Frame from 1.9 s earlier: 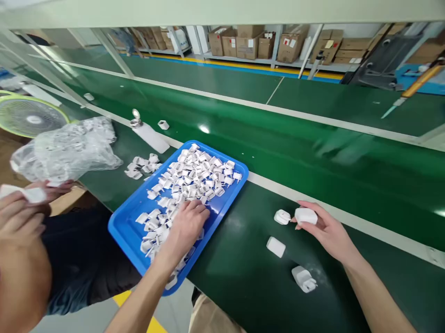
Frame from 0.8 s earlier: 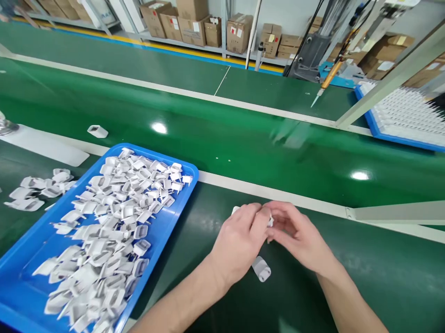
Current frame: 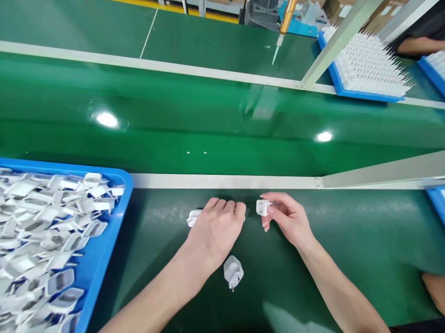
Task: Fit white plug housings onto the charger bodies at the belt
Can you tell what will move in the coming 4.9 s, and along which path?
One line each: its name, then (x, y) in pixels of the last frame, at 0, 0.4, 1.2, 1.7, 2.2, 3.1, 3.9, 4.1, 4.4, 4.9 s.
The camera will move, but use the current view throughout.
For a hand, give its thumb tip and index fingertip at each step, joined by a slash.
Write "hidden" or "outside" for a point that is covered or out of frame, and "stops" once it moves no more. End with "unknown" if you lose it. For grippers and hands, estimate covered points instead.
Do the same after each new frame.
white charger body with yellow component: (239, 217) (249, 217) (248, 226) (249, 228) (249, 228) (248, 225) (244, 230) (243, 232) (242, 229) (238, 242)
white two-pin plug housing: (263, 207) (269, 214) (250, 225) (250, 227) (249, 227) (248, 227) (250, 226) (249, 229) (249, 229) (246, 238)
left hand: (232, 218)/(234, 218) (253, 227)/(247, 215) (251, 227)/(245, 223) (250, 227)/(245, 224) (249, 227)/(245, 224) (249, 227)/(246, 221) (246, 246)/(244, 226) (241, 245)/(243, 223) (204, 267)/(212, 252) (247, 252)/(248, 232)
right hand: (268, 210)/(263, 200) (269, 224)/(266, 210) (256, 229)/(249, 225) (254, 231)/(250, 227) (253, 230)/(249, 227) (251, 230)/(248, 227) (251, 232)/(252, 222) (253, 235)/(253, 218) (245, 234)/(242, 224) (244, 250)/(235, 236)

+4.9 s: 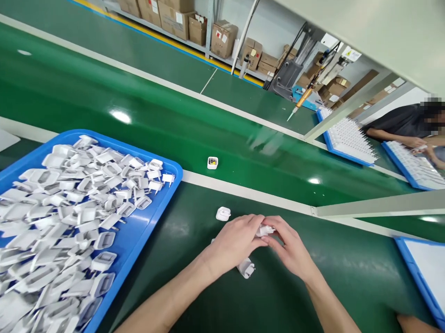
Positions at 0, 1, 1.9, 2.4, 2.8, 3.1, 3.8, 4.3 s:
white charger body with yellow component: (261, 232) (257, 229) (256, 234) (257, 235) (256, 231) (261, 233) (282, 234) (297, 234)
white two-pin plug housing: (268, 229) (265, 225) (258, 228) (258, 228) (260, 229) (264, 231) hidden hidden
white charger body with yellow component: (212, 163) (212, 163) (212, 163) (212, 163) (212, 163) (279, 184) (203, 229) (176, 250)
left hand: (266, 242)/(268, 227) (253, 232)/(260, 221) (254, 235)/(259, 223) (253, 235)/(259, 225) (254, 233)/(258, 225) (256, 235)/(257, 230) (195, 261)/(201, 235) (186, 252)/(190, 239)
right hand: (267, 237)/(260, 226) (266, 230)/(263, 219) (265, 227)/(259, 230) (266, 228)/(258, 230) (264, 226)/(267, 221) (277, 189)/(280, 180) (198, 240)/(188, 233) (132, 215)/(138, 207)

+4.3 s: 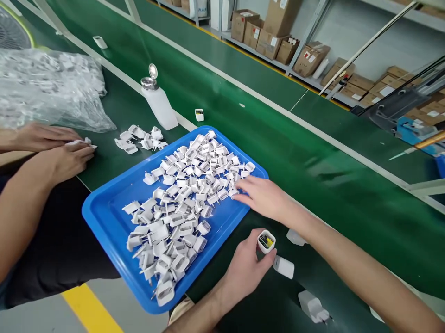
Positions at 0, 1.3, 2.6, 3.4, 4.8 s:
white charger body with yellow component: (266, 242) (340, 266) (341, 268) (342, 269) (357, 266)
white two-pin plug housing: hidden (348, 267) (343, 271) (344, 271) (382, 280)
left hand: (272, 249)/(272, 238) (329, 273)/(328, 264) (327, 268)/(328, 266) (327, 269)/(329, 268) (338, 269)/(343, 271)
right hand: (238, 196)/(240, 191) (343, 269)/(346, 264) (340, 268)/(339, 266) (344, 270)/(341, 268) (386, 285)/(379, 274)

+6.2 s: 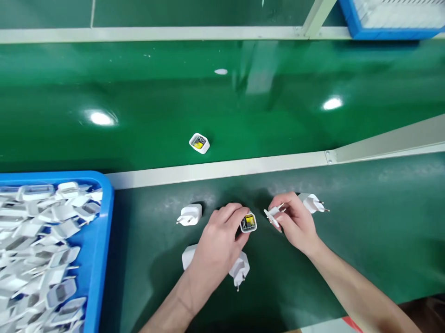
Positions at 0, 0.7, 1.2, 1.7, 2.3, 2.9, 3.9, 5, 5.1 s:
white charger body with yellow component: (248, 222) (267, 229) (260, 221) (255, 223) (256, 224) (252, 218) (216, 279) (157, 255) (154, 249)
white two-pin plug housing: (274, 216) (271, 224) (292, 220) (250, 228) (245, 229) (249, 224) hidden (250, 246) (259, 219)
white charger body with yellow component: (200, 143) (200, 143) (200, 143) (200, 143) (200, 143) (200, 143) (224, 218) (214, 240) (214, 240)
left hand: (243, 226)/(252, 215) (248, 231)/(252, 225) (245, 229)/(251, 221) (243, 227)/(251, 220) (245, 227)/(249, 226) (244, 224)/(247, 225) (202, 312)/(196, 295) (142, 278)/(139, 262) (144, 268)/(134, 252)
right hand: (272, 214)/(273, 211) (271, 229)/(265, 220) (296, 225)/(294, 225) (257, 230)/(246, 228) (250, 229)/(238, 226) (245, 227)/(248, 229) (218, 228)/(217, 219) (255, 248)/(252, 239) (265, 215)/(264, 202)

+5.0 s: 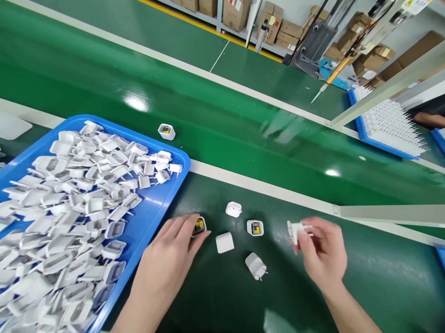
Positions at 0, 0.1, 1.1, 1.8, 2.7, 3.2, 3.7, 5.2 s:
white charger body with yellow component: (317, 235) (317, 235) (317, 235) (317, 235) (303, 227) (359, 248) hidden hidden
white two-pin plug housing: (296, 231) (293, 224) (284, 229) (276, 232) (340, 237) (370, 240) hidden hidden
white charger body with yellow component: (255, 228) (255, 228) (270, 233) (270, 234) (328, 235) (359, 236) hidden hidden
white charger body with yellow component: (234, 209) (234, 209) (234, 209) (234, 209) (234, 209) (234, 209) (234, 209) (258, 231)
white two-pin plug housing: (234, 209) (234, 209) (234, 209) (234, 209) (234, 209) (234, 209) (234, 209) (272, 227)
left hand: (207, 230)/(202, 220) (205, 226)/(197, 212) (264, 235)/(265, 232) (264, 233)/(264, 234) (275, 247)/(279, 231) (206, 225)/(210, 214) (116, 228)/(117, 214) (269, 232)/(271, 226)
right hand: (300, 233)/(299, 227) (300, 222)/(299, 214) (288, 235)/(284, 227) (279, 235)/(273, 230) (314, 233)/(314, 232) (364, 243)/(367, 245) unknown

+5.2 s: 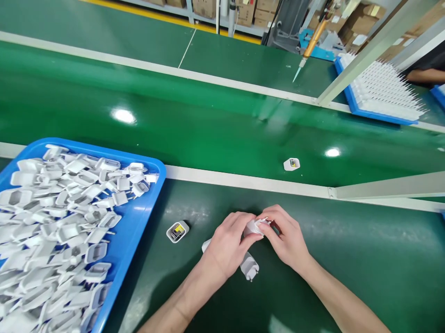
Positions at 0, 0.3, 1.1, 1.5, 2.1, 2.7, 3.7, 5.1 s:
white charger body with yellow component: (251, 228) (248, 224) (232, 226) (241, 222) (253, 210) (246, 209) stops
white two-pin plug housing: (261, 225) (256, 223) (239, 224) (252, 220) (271, 202) (252, 206) (255, 206) (248, 210)
left hand: (257, 231)/(258, 224) (252, 225)/(255, 219) (233, 239)/(231, 222) (245, 232)/(244, 220) (256, 212)/(255, 202) (245, 210)/(246, 208) (244, 211)/(248, 204) (244, 213)/(243, 208)
right hand: (262, 223)/(258, 222) (260, 224)/(254, 223) (241, 219)/(240, 211) (256, 229)/(252, 218) (271, 206)/(268, 196) (254, 208)/(247, 201) (259, 210)/(245, 202) (250, 209)/(238, 210)

